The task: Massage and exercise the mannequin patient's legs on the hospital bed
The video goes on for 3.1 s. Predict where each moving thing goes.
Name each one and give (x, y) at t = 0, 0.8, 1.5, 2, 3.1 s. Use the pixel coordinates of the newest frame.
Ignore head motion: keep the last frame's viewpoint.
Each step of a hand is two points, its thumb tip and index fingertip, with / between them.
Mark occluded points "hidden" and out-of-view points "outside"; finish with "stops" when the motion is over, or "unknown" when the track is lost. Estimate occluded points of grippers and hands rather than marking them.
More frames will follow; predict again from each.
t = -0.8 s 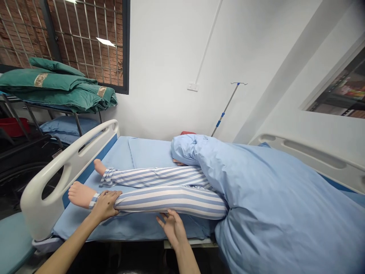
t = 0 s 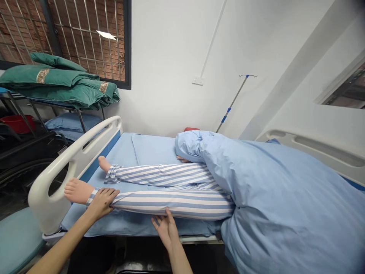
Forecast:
mannequin's left leg in striped pajamas: (157, 202) (157, 204) (160, 208) stops
left hand: (109, 204)/(119, 193) (109, 202)/(119, 193) (111, 207)/(120, 197) (116, 209)/(123, 198) (122, 207)/(126, 198)
right hand: (167, 209)/(165, 208) (161, 210)/(160, 210) (158, 217)/(158, 217) (138, 231)/(137, 226) (106, 182)/(111, 172)

